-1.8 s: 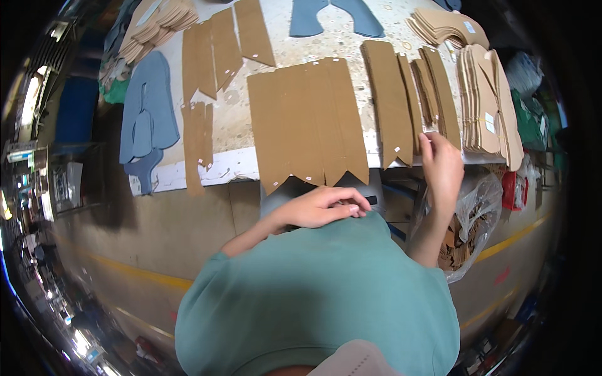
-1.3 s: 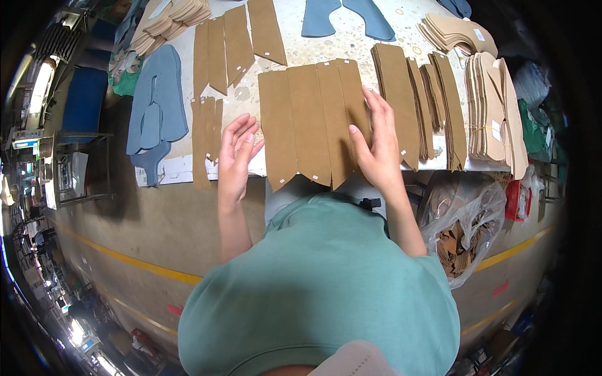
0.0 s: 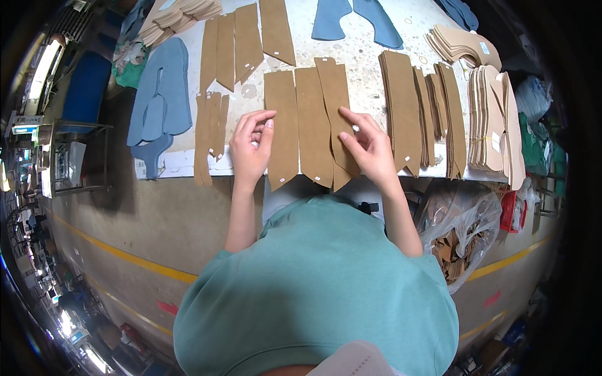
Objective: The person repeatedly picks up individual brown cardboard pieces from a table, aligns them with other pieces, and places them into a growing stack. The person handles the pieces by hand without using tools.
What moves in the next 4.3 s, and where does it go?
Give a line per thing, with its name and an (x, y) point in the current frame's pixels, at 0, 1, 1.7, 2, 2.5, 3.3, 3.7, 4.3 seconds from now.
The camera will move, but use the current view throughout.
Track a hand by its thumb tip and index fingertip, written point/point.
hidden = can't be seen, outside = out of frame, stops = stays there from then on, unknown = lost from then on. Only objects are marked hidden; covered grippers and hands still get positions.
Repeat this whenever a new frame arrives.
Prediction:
narrow brown pointed piece: (334, 118) (337, 117) (475, 108) (456, 111) (456, 116) stops
narrow brown pointed piece: (346, 111) (344, 114) (474, 111) hidden hidden hidden hidden hidden
left hand: (269, 123)/(272, 115) (264, 124)/(268, 117) (259, 125)/(263, 117) (259, 125)/(263, 117) (258, 125)/(262, 119) (257, 139)/(253, 125) (280, 138)/(277, 122) (281, 160)/(273, 134)
right hand: (342, 135)/(342, 107) (339, 147)/(341, 117) (480, 97)/(476, 66) (456, 116)/(455, 99) (454, 140)/(467, 123) (439, 80)/(453, 63) (420, 107)/(431, 72) (323, 144)/(325, 107)

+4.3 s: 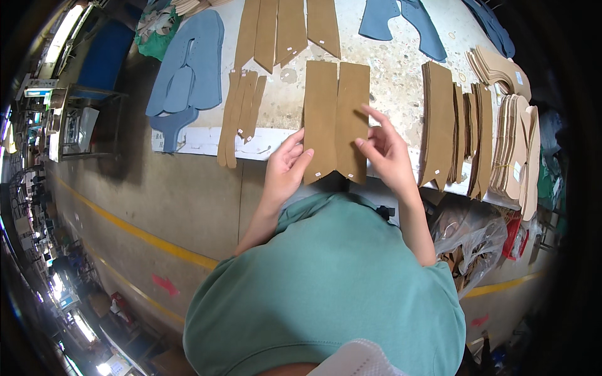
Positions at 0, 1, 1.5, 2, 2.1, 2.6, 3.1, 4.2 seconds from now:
wide brown angled piece: (320, 120) (313, 141) (336, 132) (438, 110) (434, 114) hidden hidden hidden
wide brown angled piece: (353, 120) (324, 130) (340, 125) (444, 105) (440, 113) (444, 121) stops
left hand: (311, 151)/(305, 124) (307, 157)/(312, 145) (338, 172)/(344, 157) (352, 161)/(359, 155) (353, 161)/(360, 155) (351, 207)/(361, 201) (345, 224)/(335, 213) (322, 47)/(326, 39)
right hand: (357, 143)/(364, 106) (330, 160)/(330, 120) (358, 146)/(346, 116) (452, 120)/(454, 97) (446, 125)/(450, 104) (453, 143)/(458, 129) (409, 162)/(414, 157) unknown

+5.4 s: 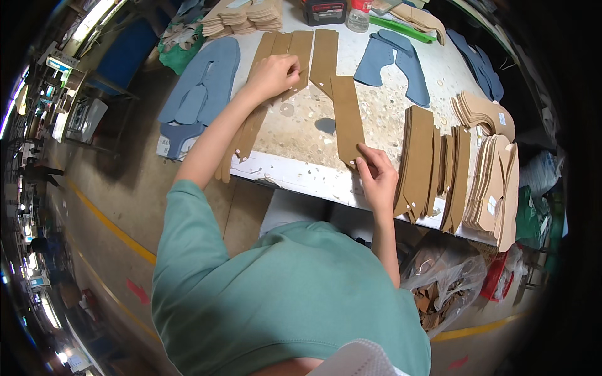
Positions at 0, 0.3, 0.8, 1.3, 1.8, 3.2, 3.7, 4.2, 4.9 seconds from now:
wide brown angled piece: (347, 118) (350, 143) (349, 147) (349, 147) (337, 153) stops
wide brown angled piece: (325, 58) (319, 108) (314, 140) (316, 139) (308, 149) stops
narrow brown pointed piece: (263, 51) (263, 51) (263, 51) (263, 51) (263, 51) (263, 51) (260, 61) (266, 70) (356, 145)
left hand: (297, 77)/(297, 72) (314, 156)/(314, 150) (282, 183)/(283, 194) (303, 168)/(292, 155) (292, 185)/(297, 161) (276, 73)/(267, 67) (276, 66)/(266, 60) (280, 48)/(273, 47) (285, 71)/(276, 65)
right hand: (359, 160)/(361, 144) (355, 186)/(357, 169) (355, 173)/(363, 145) (353, 176)/(362, 147) (339, 190)/(349, 154) (347, 167)/(347, 155) (346, 167)/(345, 156) (348, 168)/(347, 156) (366, 150)/(368, 133)

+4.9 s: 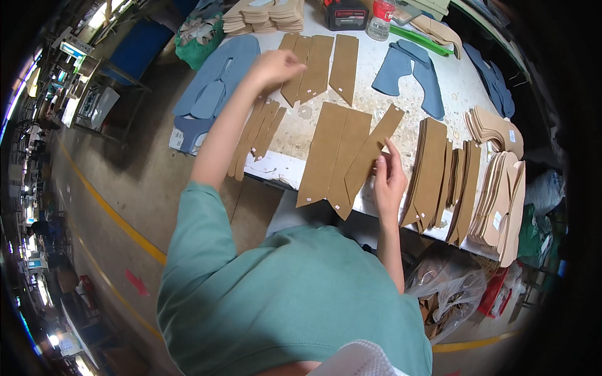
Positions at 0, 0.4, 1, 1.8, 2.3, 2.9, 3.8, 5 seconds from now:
narrow brown pointed piece: (373, 152) (376, 154) (374, 165) stops
narrow brown pointed piece: (286, 45) (286, 45) (290, 72) (375, 88) (394, 170) (392, 171) stops
left hand: (304, 73)/(295, 67) (281, 71)/(268, 67) (277, 67)/(267, 53) (352, 59)/(360, 47) (355, 170)/(363, 150) (356, 179)/(365, 155) (358, 207)/(383, 160) (361, 207)/(373, 152)
right hand: (380, 158)/(383, 141) (376, 162)/(386, 141) (374, 184)/(379, 161) (402, 194)/(407, 175) (390, 197)/(400, 173) (385, 204)/(392, 181) (372, 190)/(374, 185) (375, 194)/(373, 177)

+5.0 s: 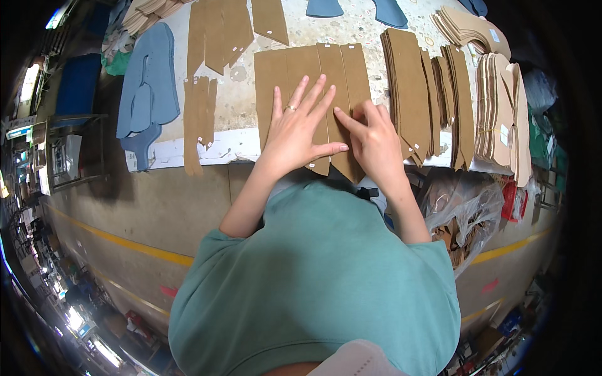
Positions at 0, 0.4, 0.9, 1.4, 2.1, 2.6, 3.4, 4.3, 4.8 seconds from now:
thin brown strap: hidden hidden hidden (184, 116) (184, 116) (190, 124) (268, 152) (300, 117) (300, 117)
thin brown strap: hidden hidden hidden hidden hidden hidden (161, 142) (161, 142) (176, 137)
left hand: (342, 153)/(334, 87) (339, 155)/(334, 86) (336, 153)/(334, 86) (343, 134)/(333, 88) (212, 114)/(214, 105) (191, 104)/(187, 102) (263, 150)/(264, 142) (197, 113)/(191, 111) (187, 111)/(184, 112)
right hand: (352, 134)/(344, 116) (350, 142)/(342, 122) (349, 142)/(341, 122) (367, 159)/(368, 132) (353, 126)/(349, 100) (342, 119)/(338, 99) (305, 146)/(293, 120) (380, 108)/(375, 95) (383, 117)/(377, 105)

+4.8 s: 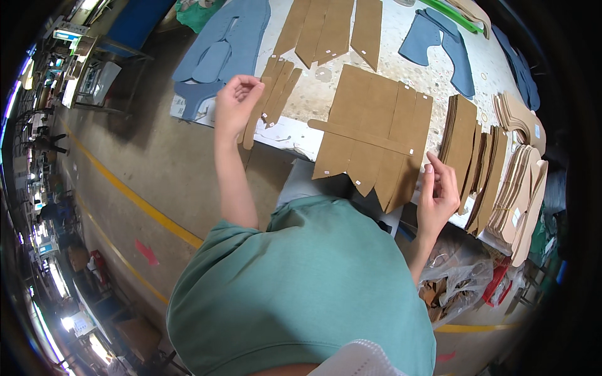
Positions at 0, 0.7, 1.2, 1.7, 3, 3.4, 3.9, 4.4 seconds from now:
thin brown strap: (362, 137) (362, 137) (362, 137) (362, 137) (360, 137) (380, 141) (435, 161) (488, 161)
thin brown strap: (259, 102) (358, 176) (366, 149) (364, 150) (360, 141) (380, 144) (434, 162) (487, 163)
left hand: (261, 84)/(256, 85) (360, 176)/(362, 171) (319, 138)/(315, 136) (307, 127)/(306, 120) (314, 124)/(314, 120) (378, 128)/(385, 121) (430, 153)/(421, 166) (469, 203)/(466, 219)
right hand: (429, 166)/(428, 154) (398, 186)/(392, 179) (415, 168)/(417, 160) (425, 178)/(427, 168) (406, 150)/(408, 146) (400, 155)/(406, 150) (444, 162)/(450, 151) (507, 121)/(511, 106)

